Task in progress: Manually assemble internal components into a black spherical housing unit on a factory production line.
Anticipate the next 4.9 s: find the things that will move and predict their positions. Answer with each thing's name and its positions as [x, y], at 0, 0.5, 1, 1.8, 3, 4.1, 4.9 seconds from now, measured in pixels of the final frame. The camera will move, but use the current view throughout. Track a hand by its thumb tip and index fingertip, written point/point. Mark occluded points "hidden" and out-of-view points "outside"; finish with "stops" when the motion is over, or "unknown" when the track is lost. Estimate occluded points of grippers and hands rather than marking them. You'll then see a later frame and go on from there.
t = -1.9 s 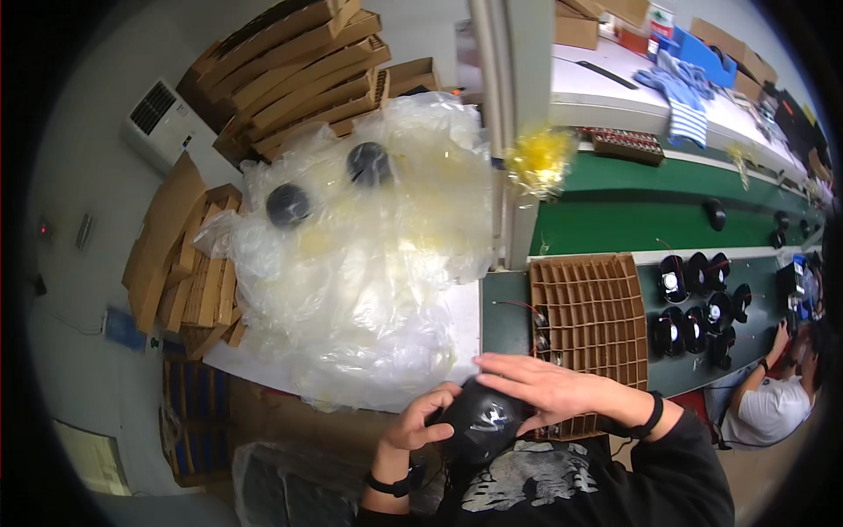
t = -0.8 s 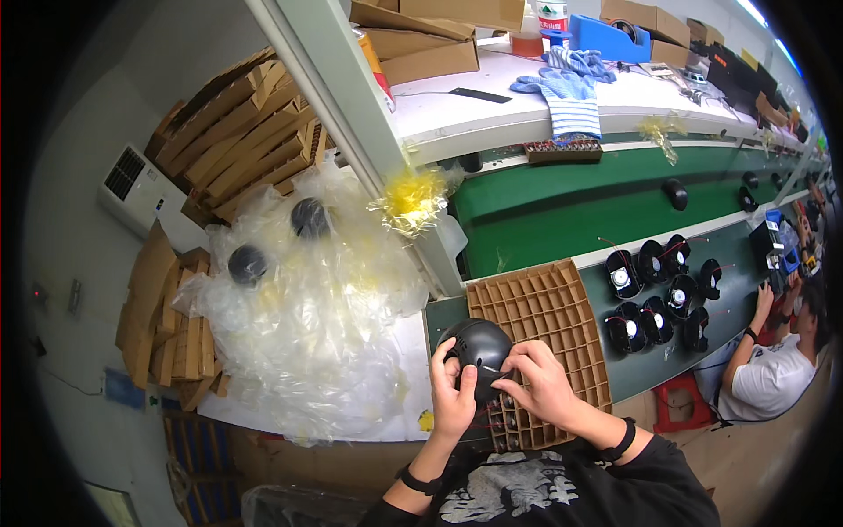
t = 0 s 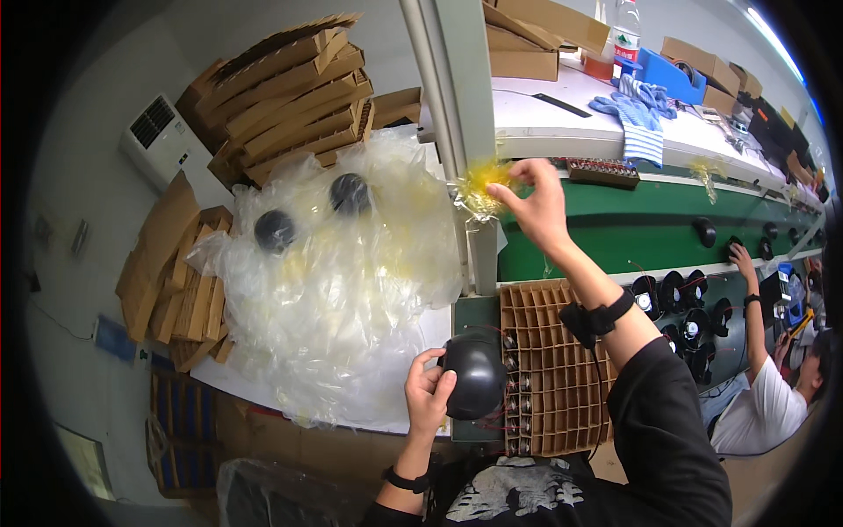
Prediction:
plain black housing half: [473, 362] [514, 400] [590, 276] [649, 233] stops
black housing half with grille: [472, 397] [500, 431] [540, 402] [464, 405] [484, 427] [446, 415] [496, 406]
small speaker with red wire: hidden hidden hidden hidden hidden [530, 378] [521, 404]
left hand: [451, 371]/[440, 350] [476, 380]/[488, 367] [503, 371]/[515, 395] [415, 358]/[430, 376] [434, 414]/[455, 390] [417, 405]/[456, 393] [468, 389]/[504, 385]
right hand: [493, 190]/[515, 178] [537, 418]/[504, 363] [619, 254]/[599, 250] [523, 364]/[508, 344] [495, 413]/[493, 390] [537, 377]/[544, 373] [536, 422]/[524, 392]

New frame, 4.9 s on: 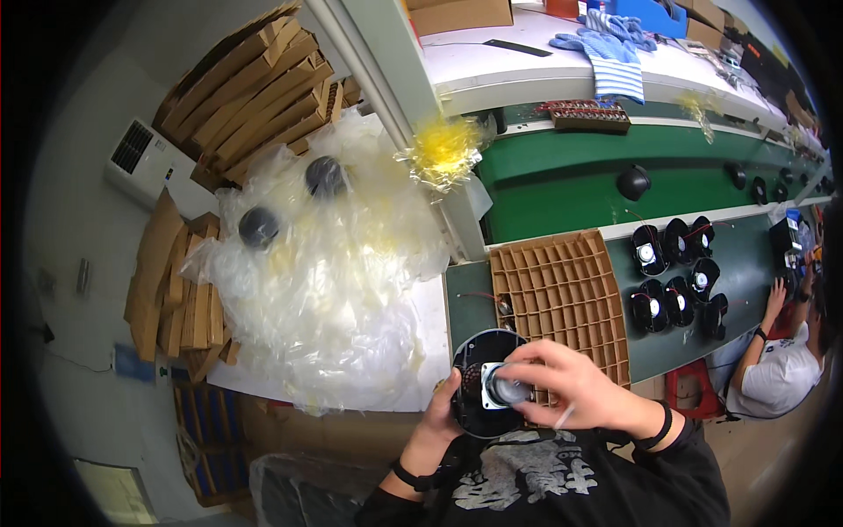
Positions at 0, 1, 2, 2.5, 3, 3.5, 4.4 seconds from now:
black housing half with grille: [487, 382] [488, 395] [496, 397] [528, 412] [693, 275] [719, 259] [728, 264]
small speaker with red wire: [504, 385] [479, 393] [491, 397] [528, 408] [692, 274] [721, 262] hidden
left hand: [453, 366]/[496, 358] [451, 378]/[497, 368] [458, 378]/[508, 367] [505, 381]/[550, 384] [515, 356]/[547, 363] [437, 358]/[458, 355] [343, 316]/[326, 301]
right hand: [525, 403]/[505, 372] [496, 414]/[482, 383] [512, 427]/[492, 387] [554, 378]/[551, 368] [717, 289]/[713, 291] [724, 277]/[725, 283] [730, 258]/[728, 250]

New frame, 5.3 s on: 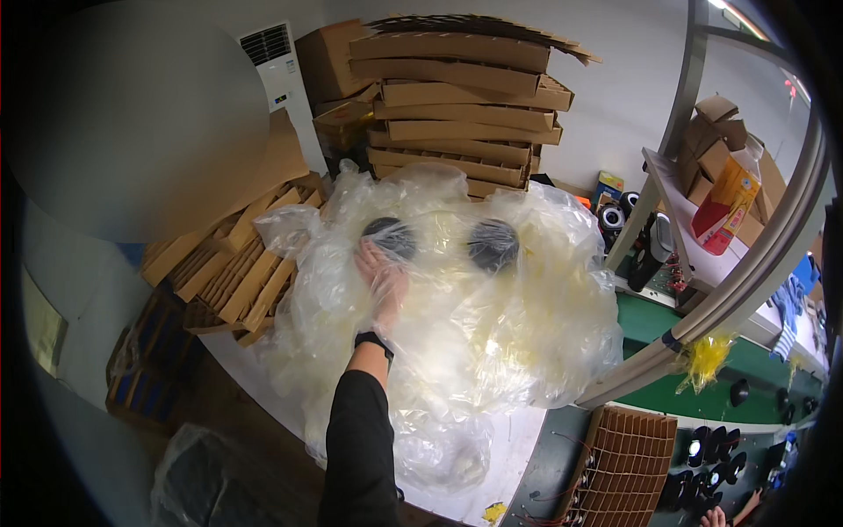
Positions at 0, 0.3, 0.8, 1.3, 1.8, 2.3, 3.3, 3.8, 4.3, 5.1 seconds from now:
plain black housing half: [390, 241] [387, 240] [427, 322] [491, 509] outside outside outside outside outside [520, 517]
black housing half with grille: [390, 235] [387, 233] [430, 309] [491, 491] [622, 501] [639, 498] [603, 523] [652, 526] [665, 476] [648, 481]
left hand: [393, 263]/[373, 239] [403, 264]/[392, 237] [432, 338]/[409, 307] [475, 500]/[477, 480] [584, 521]/[582, 491] [612, 510]/[604, 488] outside/[555, 503] outside/[623, 513] outside [422, 476]/[442, 466]
right hand: [716, 516]/[717, 506] [714, 514]/[715, 505] [694, 482]/[694, 474] [591, 511]/[592, 494] outside outside/[639, 520] [645, 526]/[661, 490] [663, 523]/[647, 494] [686, 465]/[674, 455] [651, 499]/[654, 497]

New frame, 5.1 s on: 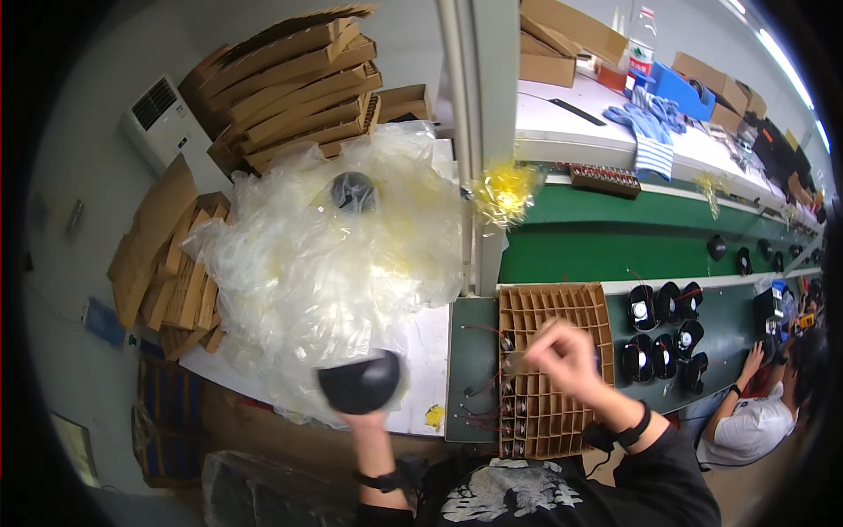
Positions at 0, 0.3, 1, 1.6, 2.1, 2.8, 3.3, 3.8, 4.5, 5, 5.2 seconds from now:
plain black housing half: [361, 382] [361, 377] [503, 343] [582, 248] [633, 242] stops
black housing half with grille: [580, 353] [578, 356] [578, 356] [578, 356] [564, 356] [455, 414] [454, 415] [468, 410] [497, 413] [509, 417] [508, 420]
small speaker with red wire: hidden hidden hidden hidden hidden hidden [518, 400] [558, 395] [563, 391] [518, 417] [511, 420]
left hand: [322, 382]/[334, 369] [320, 374]/[328, 354] [450, 374]/[470, 367] [439, 408]/[449, 401] [458, 391]/[469, 385] [426, 403]/[466, 395] [425, 406]/[459, 393] [440, 400]/[471, 388] [462, 393]/[507, 391] [475, 403]/[515, 398] [476, 406]/[514, 400]
right hand: [524, 359]/[529, 356] [513, 194]/[532, 181] [530, 354]/[535, 305] [582, 254]/[596, 232] [571, 382]/[576, 341] [534, 409]/[537, 405] [521, 407]/[522, 404] [573, 402]/[577, 390] [565, 404]/[571, 382] [526, 436]/[524, 401] [518, 437]/[517, 404]

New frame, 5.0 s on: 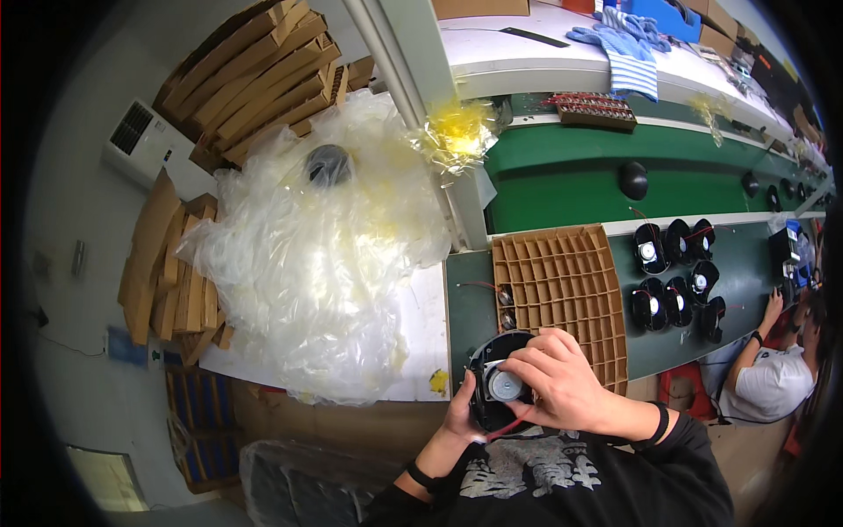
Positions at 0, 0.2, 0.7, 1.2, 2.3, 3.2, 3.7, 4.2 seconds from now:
black housing half with grille: [501, 382] [500, 385] [504, 388] [508, 379] [732, 272] [729, 257] [721, 259] [721, 259]
small speaker with red wire: [504, 383] [500, 387] [501, 386] [503, 378] [731, 271] hidden hidden hidden
left hand: [464, 369]/[511, 359] [465, 372]/[510, 361] [467, 371]/[509, 360] [465, 360]/[513, 353] [515, 345]/[545, 349] [335, 360]/[329, 358] [313, 268]/[315, 253] [340, 171]/[336, 158]
right hand: [516, 405]/[509, 366] [509, 405]/[504, 369] [512, 405]/[508, 370] [529, 401]/[516, 364] [738, 294]/[734, 295] [727, 278]/[727, 267] [727, 273]/[728, 268] [680, 339]/[682, 325]

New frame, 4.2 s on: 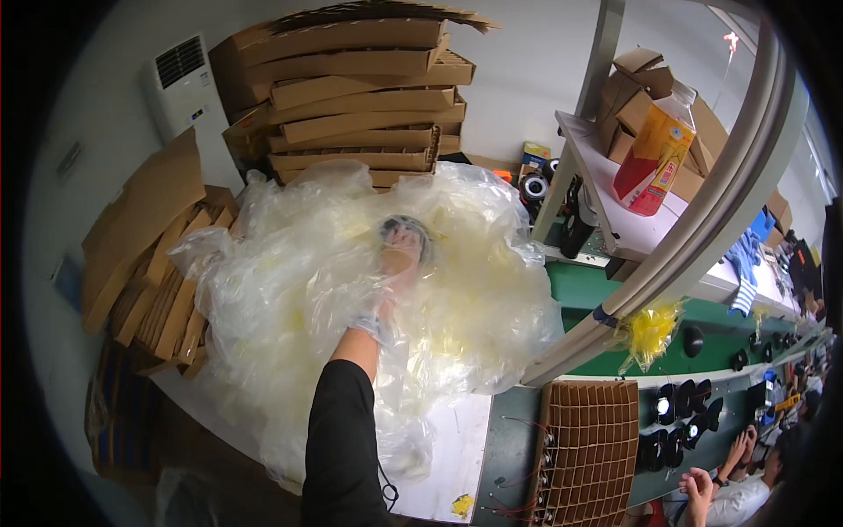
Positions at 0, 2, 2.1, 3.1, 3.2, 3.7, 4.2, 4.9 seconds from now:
plain black housing half: [404, 240] outside outside [558, 478] [538, 483] outside outside [581, 503]
black housing half with grille: [404, 231] [459, 495] [480, 496] [535, 440] [513, 441] [569, 498] [630, 469] [608, 451]
left hand: [414, 251]/[416, 234] outside/[420, 503] [460, 524]/[437, 499] [538, 448]/[519, 441] [515, 460]/[493, 449] outside/[534, 503] [574, 500]/[603, 487] [525, 475]/[547, 472]
right hand: [688, 480]/[689, 469] outside/[495, 483] outside/[514, 491] outside [605, 516]/[607, 510] [618, 519]/[628, 481] [670, 458]/[639, 442] [589, 486]/[601, 444]

